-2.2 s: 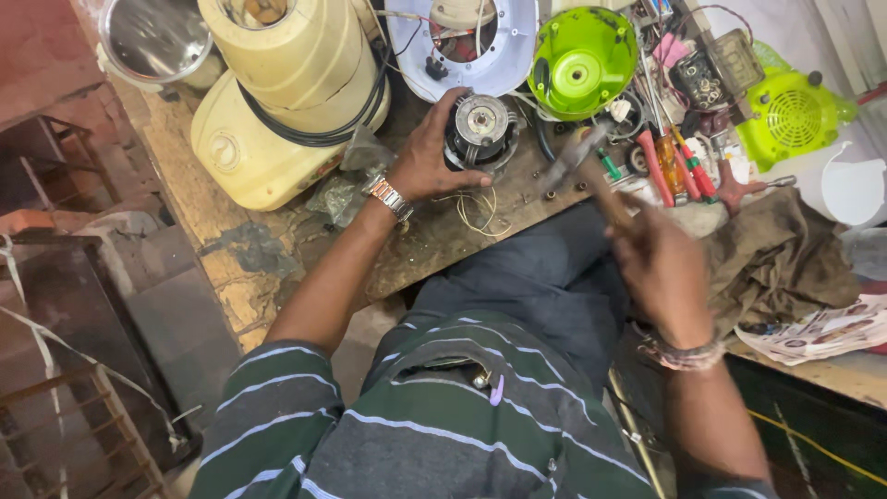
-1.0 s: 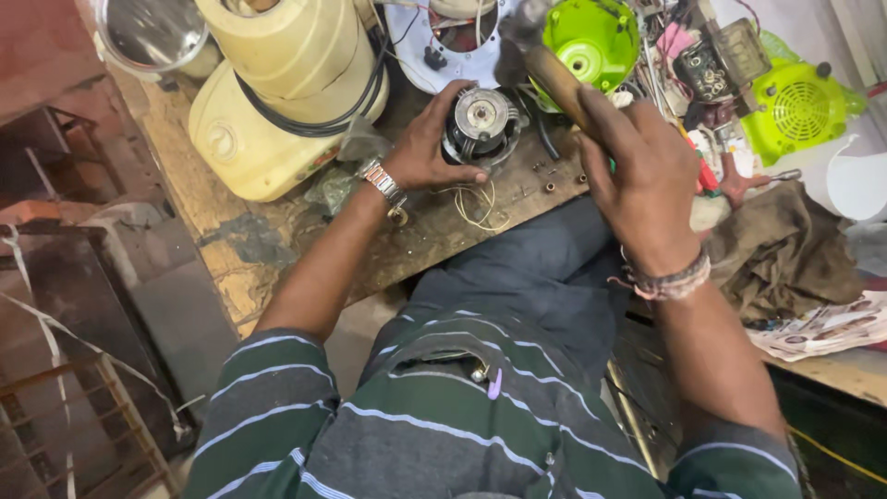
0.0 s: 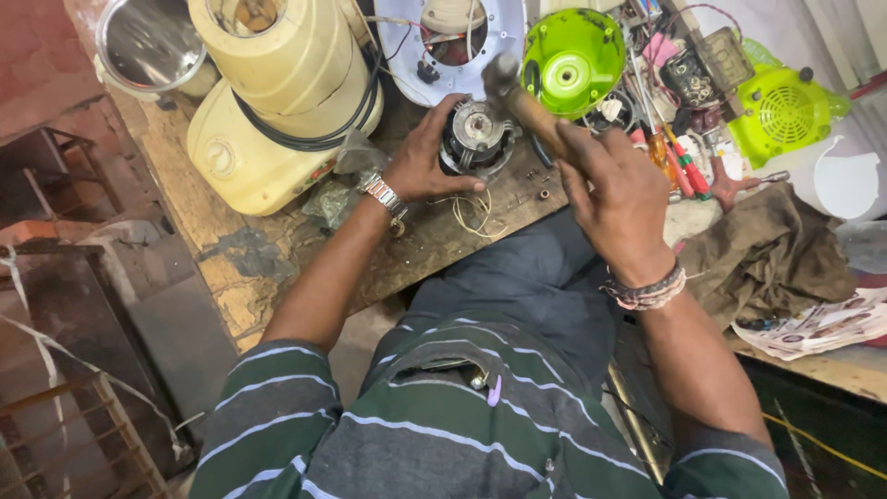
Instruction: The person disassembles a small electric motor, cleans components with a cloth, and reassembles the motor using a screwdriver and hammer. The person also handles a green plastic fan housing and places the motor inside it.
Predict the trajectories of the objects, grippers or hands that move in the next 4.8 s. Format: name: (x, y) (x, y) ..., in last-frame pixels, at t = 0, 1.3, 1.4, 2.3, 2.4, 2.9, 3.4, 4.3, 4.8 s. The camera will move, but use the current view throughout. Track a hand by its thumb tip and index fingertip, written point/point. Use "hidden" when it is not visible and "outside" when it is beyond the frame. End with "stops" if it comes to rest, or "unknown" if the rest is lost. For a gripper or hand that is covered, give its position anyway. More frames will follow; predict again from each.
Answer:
ball-peen hammer with wooden handle: (534, 114) (542, 125) (552, 122) (493, 106) (486, 127) (517, 102) (549, 129) (738, 263) (738, 263)
grey metal electric motor: (477, 139) (467, 134) (469, 133) (476, 142) (474, 146) (479, 141) (478, 140) (475, 133) (486, 121)
left hand: (482, 188)/(462, 92) (474, 181)/(450, 90) (476, 182)/(450, 90) (484, 191)/(456, 93) (483, 191)/(457, 96) (484, 193)/(458, 97) (480, 192)/(458, 98) (478, 180)/(456, 88) (485, 168)/(467, 78)
right hand: (559, 163)/(563, 121) (572, 177)/(578, 133) (574, 177)/(582, 139) (526, 166)/(527, 119) (522, 175)/(519, 131) (540, 158)/(545, 114) (567, 185)/(573, 146) (565, 248)/(562, 233) (531, 224)/(537, 210)

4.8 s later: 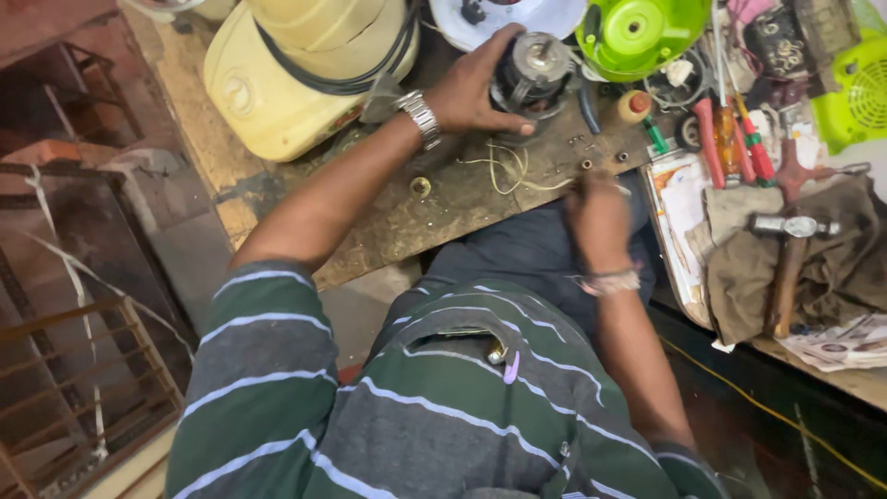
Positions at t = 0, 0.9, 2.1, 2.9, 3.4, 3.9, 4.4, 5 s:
grey metal electric motor: (532, 75) (541, 78) (532, 133) (535, 88) (530, 98) (532, 93) (531, 96) (537, 113)
left hand: (525, 129)/(518, 22) (532, 134)/(537, 26) (481, 162)/(504, 188) (493, 99)/(527, 75) (507, 136)/(498, 50) (477, 96)/(518, 72) (479, 102)/(510, 78) (482, 131)/(515, 67)
right hand: (565, 195)/(575, 181) (500, 259)/(496, 245) (543, 175)/(557, 91) (547, 189)/(600, 151) (541, 174)/(588, 127) (540, 167)/(601, 125) (533, 173)/(603, 123) (530, 179)/(594, 137)

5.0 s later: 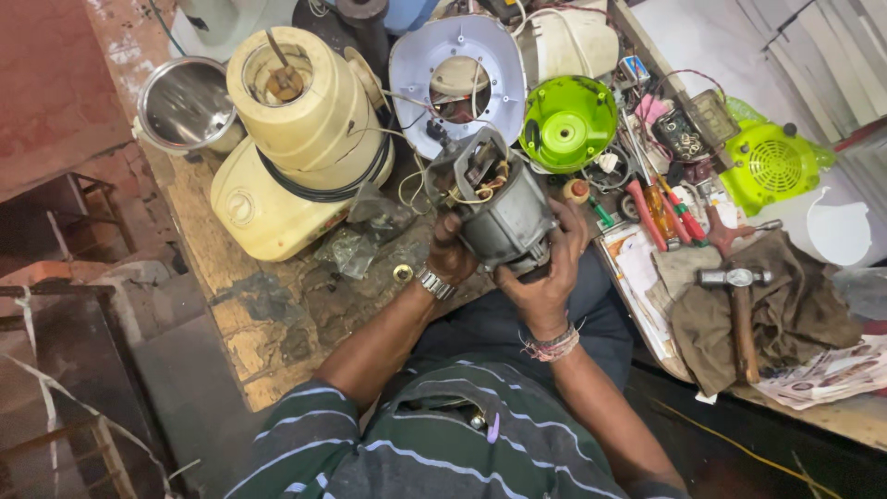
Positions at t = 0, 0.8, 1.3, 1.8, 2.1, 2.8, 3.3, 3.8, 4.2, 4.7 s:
grey metal electric motor: (495, 204) (495, 218) (494, 218) (489, 174) (494, 172) (505, 172) (503, 168) (496, 169) (496, 173) (504, 217)
left hand: (451, 222)/(474, 169) (439, 237)/(491, 193) (437, 234)/(488, 185) (439, 191)/(459, 153) (452, 183)/(474, 150) (472, 181)/(490, 142) (470, 176)/(495, 143) (454, 173)/(489, 156) (447, 181)/(479, 158) (445, 207)/(495, 181)
right hand: (497, 257)/(543, 219) (480, 275)/(543, 231) (482, 273)/(547, 232) (536, 247)/(538, 245) (560, 232)/(533, 254) (545, 242)/(529, 248) (552, 238)/(531, 256) (543, 242)/(524, 260) (538, 249)/(521, 267) (498, 285)/(488, 292)

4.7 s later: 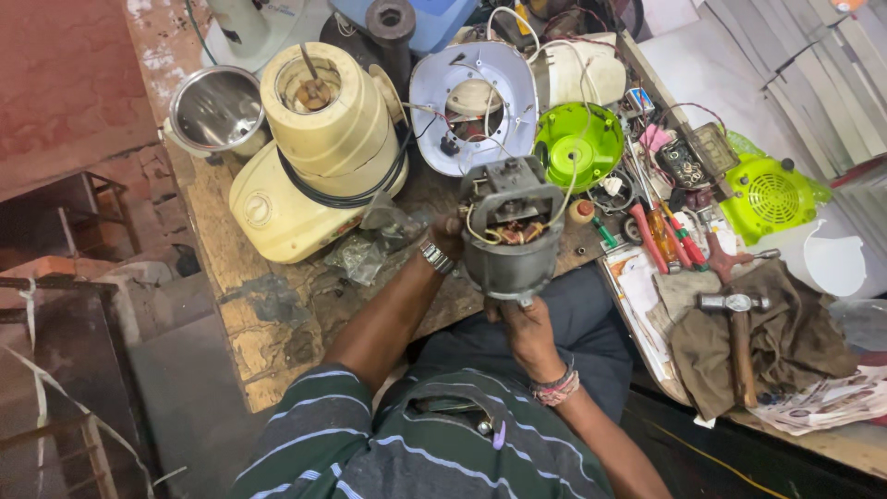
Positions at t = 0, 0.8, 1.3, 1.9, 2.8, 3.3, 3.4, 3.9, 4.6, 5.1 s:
grey metal electric motor: (511, 231) (511, 216) (503, 216) (512, 217) (460, 226) (459, 226) (461, 225) (440, 224) (399, 224) (386, 205)
green bowl-shaped plastic housing: (578, 144) (578, 144) (578, 144) (578, 144) (578, 144) (578, 144) (578, 144) (578, 144) (587, 143) (510, 232)
black rubber ring: (542, 154) (542, 154) (542, 154) (542, 154) (542, 154) (542, 154) (542, 154) (542, 154) (548, 148) (478, 233)
left hand: (456, 219)/(504, 197) (457, 206)/(518, 185) (446, 204)/(514, 182) (445, 203)/(527, 182) (404, 212)/(458, 190) (400, 215)/(434, 196) (406, 215)/(440, 197) (390, 223)/(423, 200) (341, 234)/(379, 203) (326, 221)/(381, 169)
right hand: (502, 297)/(493, 304) (504, 296)/(496, 298) (497, 298)/(485, 301) (513, 295)/(497, 304) (646, 336)/(639, 324) unknown

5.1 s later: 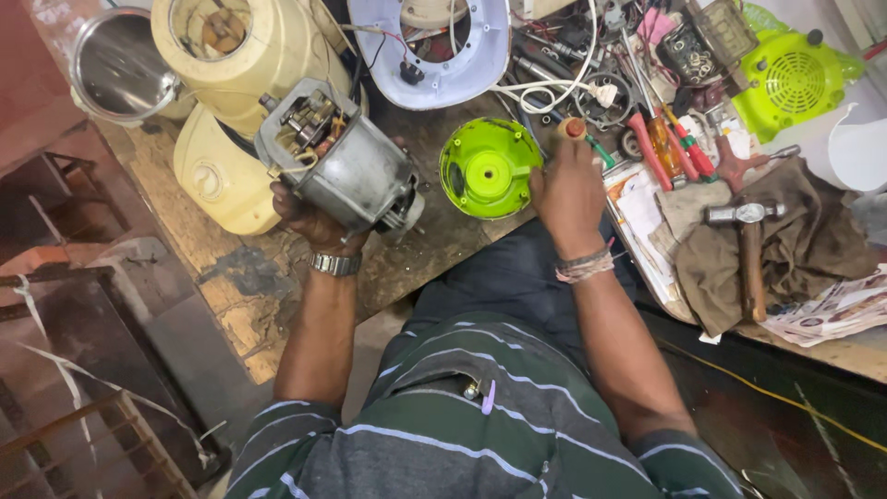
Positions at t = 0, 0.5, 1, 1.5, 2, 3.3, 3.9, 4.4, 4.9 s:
ball-peen hammer with wooden handle: (750, 248) (750, 248) (750, 248) (750, 248) (750, 248) (750, 248) (748, 240) (738, 226) (582, 240)
grey metal electric motor: (341, 159) (349, 159) (383, 131) (490, 124) (495, 136) (494, 161) (503, 187) stops
black rubber ring: (456, 173) (458, 175) (479, 175) hidden hidden hidden hidden hidden hidden
left hand: (272, 191)/(329, 116) (283, 182)/(316, 132) (330, 162)/(346, 135) (496, 166)/(460, 75) (503, 182)/(469, 93) (503, 207)/(468, 116) (504, 238)/(482, 145) stops
right hand: (530, 172)/(543, 151) (453, 179)/(463, 180) (493, 186)/(494, 183) (515, 168)/(526, 97) (519, 177)/(531, 114) (652, 200)/(684, 174) (731, 246)/(772, 244) (702, 237)/(737, 223) (569, 247)/(575, 223)

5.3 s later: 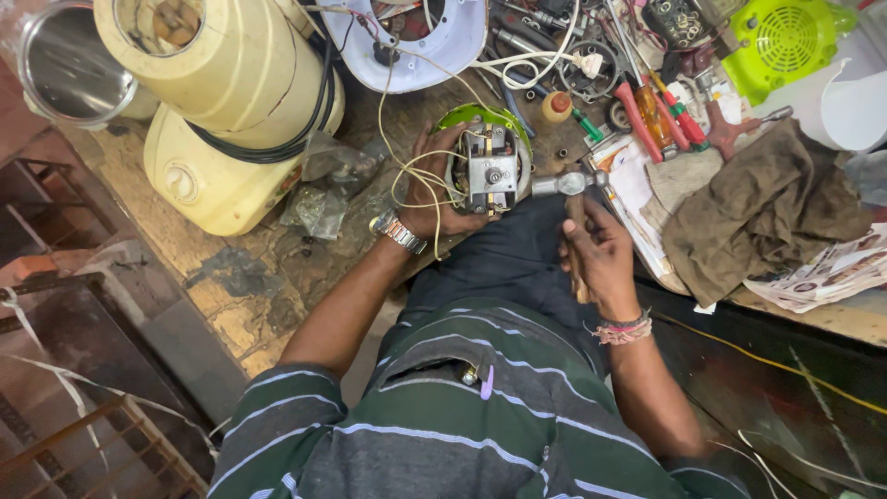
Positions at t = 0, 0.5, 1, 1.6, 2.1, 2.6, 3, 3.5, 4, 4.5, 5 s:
ball-peen hammer with wooden handle: (575, 219) (617, 208) (733, 214) (729, 222) stops
grey metal electric motor: (488, 168) (480, 141) (480, 138) (480, 138) (480, 138) (480, 138) (480, 138) (480, 138) (479, 134) stops
left hand: (491, 218)/(464, 126) (491, 197)/(454, 100) (398, 195)/(382, 159) (445, 196)/(423, 169) (484, 183)/(441, 133) (484, 184)/(437, 133) (483, 182)/(440, 134) (482, 185)/(441, 137) (480, 181)/(441, 105) (478, 178)/(424, 114) (483, 178)/(429, 113)
right hand: (566, 225)/(570, 199) (606, 223)/(627, 188) (725, 242)/(726, 218) (534, 150)/(536, 141) (528, 120)/(531, 107) (535, 135)/(515, 106) (520, 115)/(518, 97) (517, 116)/(516, 102) (542, 175)/(543, 158) (522, 158)/(521, 150) (524, 159)/(528, 147)

